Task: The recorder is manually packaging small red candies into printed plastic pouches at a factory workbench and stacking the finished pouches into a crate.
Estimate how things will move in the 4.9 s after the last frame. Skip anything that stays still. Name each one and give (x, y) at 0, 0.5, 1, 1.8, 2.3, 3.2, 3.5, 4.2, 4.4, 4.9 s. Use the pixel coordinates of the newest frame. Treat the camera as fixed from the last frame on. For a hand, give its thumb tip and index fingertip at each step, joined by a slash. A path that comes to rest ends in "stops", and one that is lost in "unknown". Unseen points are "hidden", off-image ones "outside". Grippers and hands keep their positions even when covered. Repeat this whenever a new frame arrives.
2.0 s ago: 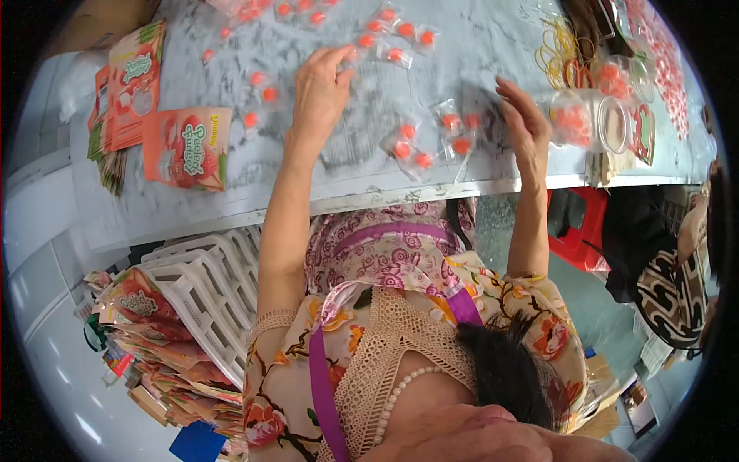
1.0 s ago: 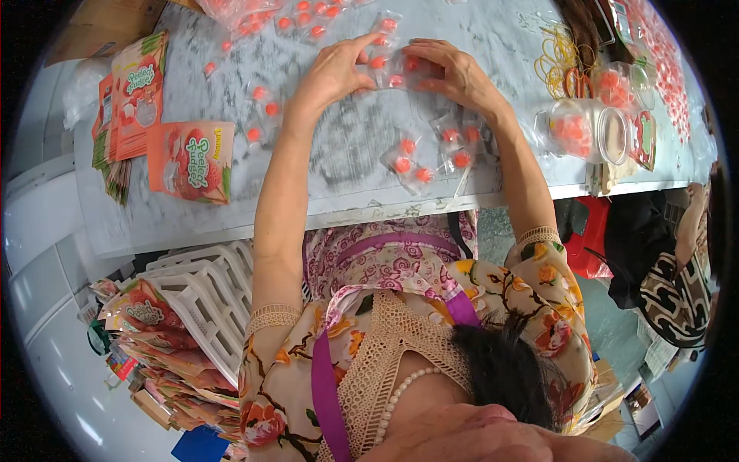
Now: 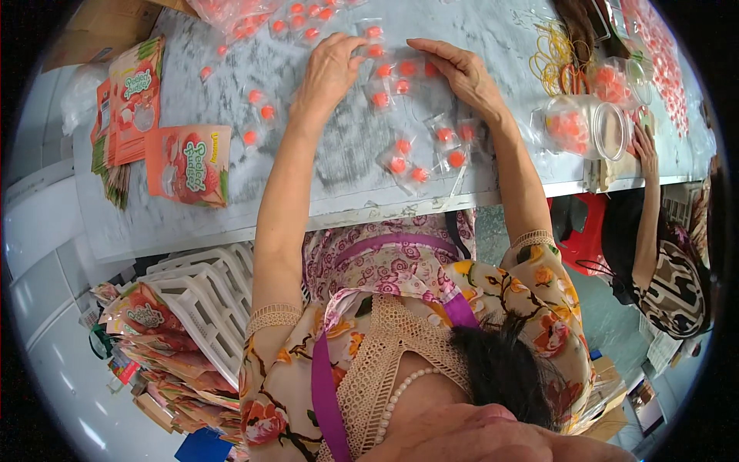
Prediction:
bunch of wrapped red candies: (432, 151) (432, 151) (432, 151) (432, 151) (432, 151) (419, 128) (411, 134) (350, 164) (323, 182) (323, 182)
left hand: (359, 57)/(368, 39) (354, 56)/(369, 42) (245, 54)/(249, 39) (348, 115)/(335, 89) (360, 59)/(359, 41) (393, 102)/(389, 74) (429, 96)/(416, 67) (239, 180)/(211, 165) (240, 181)/(210, 163) (217, 187)/(210, 176)
right hand: (433, 60)/(413, 45) (388, 69)/(381, 45) (410, 109)/(397, 87) (487, 73)/(483, 63) (483, 73)/(478, 64) (435, 145)/(460, 73) (399, 137)/(406, 61) (412, 127)/(393, 89) (409, 121)/(385, 82) (285, 188)/(258, 174)

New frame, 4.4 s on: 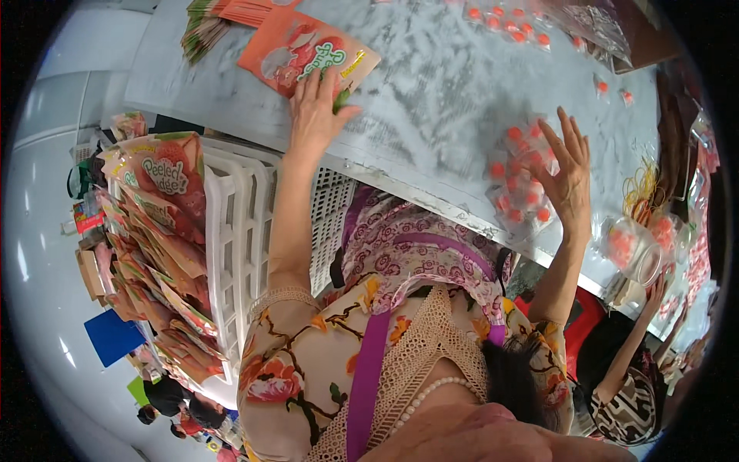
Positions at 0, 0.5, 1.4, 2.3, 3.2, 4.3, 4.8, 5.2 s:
printed orange candy pouch: (309, 58) (308, 57) (381, 53) (454, 93) (458, 93) (488, 131) (471, 85) (479, 81)
bunch of wrapped red candies: (523, 173) (523, 173) (523, 173) (546, 168) (572, 150) (554, 133) (508, 84) (495, 99)
small handful of wrapped red candies: hidden hidden hidden hidden (565, 199) (565, 199) (545, 151) (520, 137)
left hand: (349, 107)/(334, 72) (330, 96)/(331, 83) (370, 88)/(364, 82) (427, 76)/(450, 68) (491, 108)/(499, 93) (499, 96)/(499, 88) (463, 52)/(472, 37) (456, 49)/(475, 35)
right hand: (533, 163)/(541, 124) (416, 143)/(406, 114) (409, 107)/(393, 95) (494, 173)/(504, 149) (558, 110)/(554, 102) (517, 94)/(538, 71) (525, 110)/(555, 96) (496, 119)/(511, 101)

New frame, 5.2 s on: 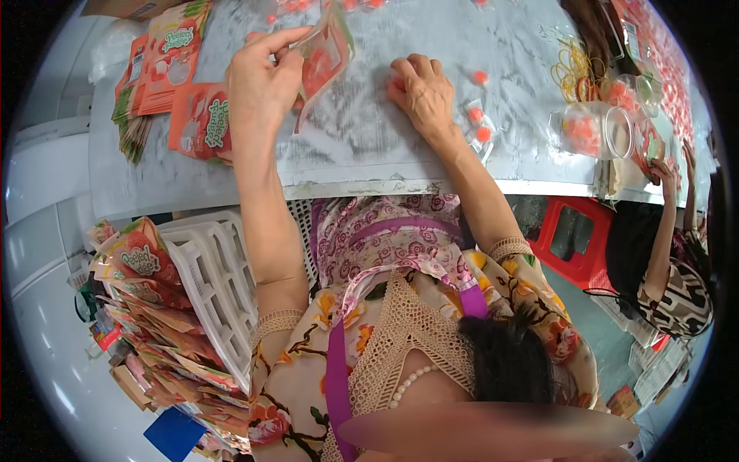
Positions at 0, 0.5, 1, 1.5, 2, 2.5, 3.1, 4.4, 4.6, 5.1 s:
printed orange candy pouch: (321, 65) (376, 69) (349, 59) (331, 61) (367, 69) (349, 40) (360, 56) (338, 95) (328, 96) (263, 116)
bunch of wrapped red candies: (319, 72) (336, 61) (354, 52) (330, 68) (370, 66) hidden hidden hidden hidden hidden
small handful of wrapped red candies: (421, 90) (408, 27) (373, 36) hidden hidden hidden hidden hidden hidden hidden
left hand: (292, 52)/(305, 30) (356, 51)/(366, 34) (330, 39)/(338, 18) (302, 37)/(316, 16) (344, 41)/(357, 17) (306, 28)/(307, 3) (297, 42)/(306, 41) (324, 78)/(318, 65) (312, 80)/(305, 68) (224, 108)/(224, 100)
right hand: (392, 86)/(396, 63) outside (434, 38)/(443, 17) (446, 143)/(454, 111) outside (358, 88)/(374, 60) (416, 32)/(420, 32) (347, 63)/(362, 50) (334, 64)/(350, 45) (306, 59)/(290, 39)

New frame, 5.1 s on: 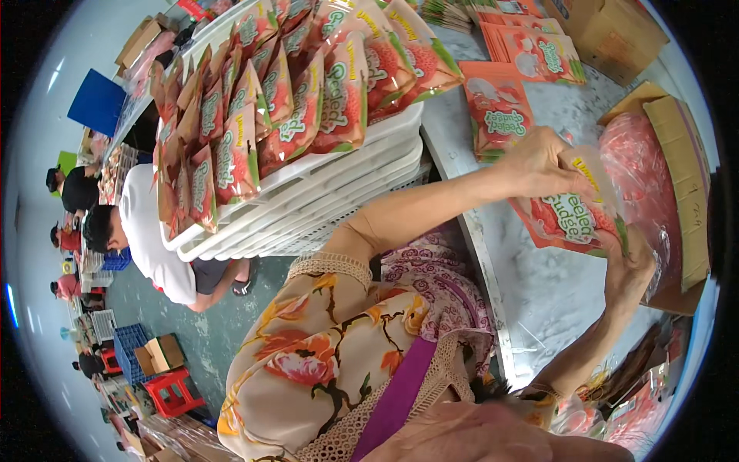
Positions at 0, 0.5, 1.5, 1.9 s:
printed orange candy pouch: (568, 210) (562, 113) (321, 14) hidden
left hand: (585, 192)/(584, 184) outside (302, 24)/(293, 9) (443, 227)/(458, 211)
right hand: (603, 236)/(613, 224) (650, 124)/(643, 104) outside (664, 156)/(661, 153)

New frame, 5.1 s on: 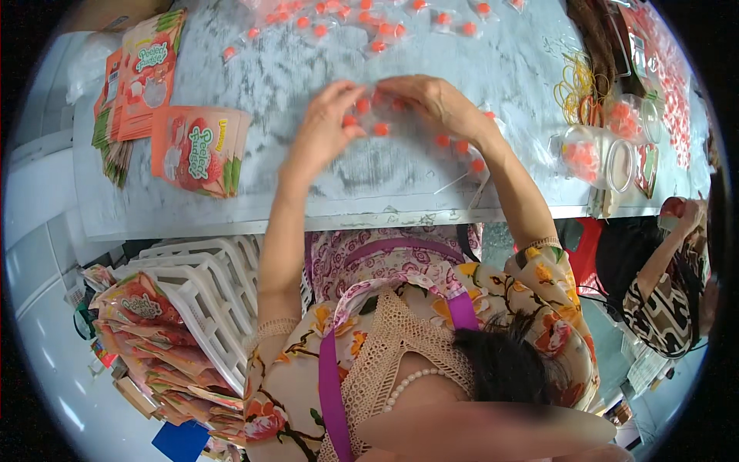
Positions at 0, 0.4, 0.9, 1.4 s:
cluster of wrapped red candies: (372, 113) (395, 146) stops
left hand: (362, 135)/(365, 89) (370, 89)/(376, 53) (353, 37)/(360, 15) (364, 54)/(369, 16)
right hand: (416, 101)/(386, 83) (460, 84)/(442, 60) (466, 57)/(453, 39) (474, 45)/(461, 21)

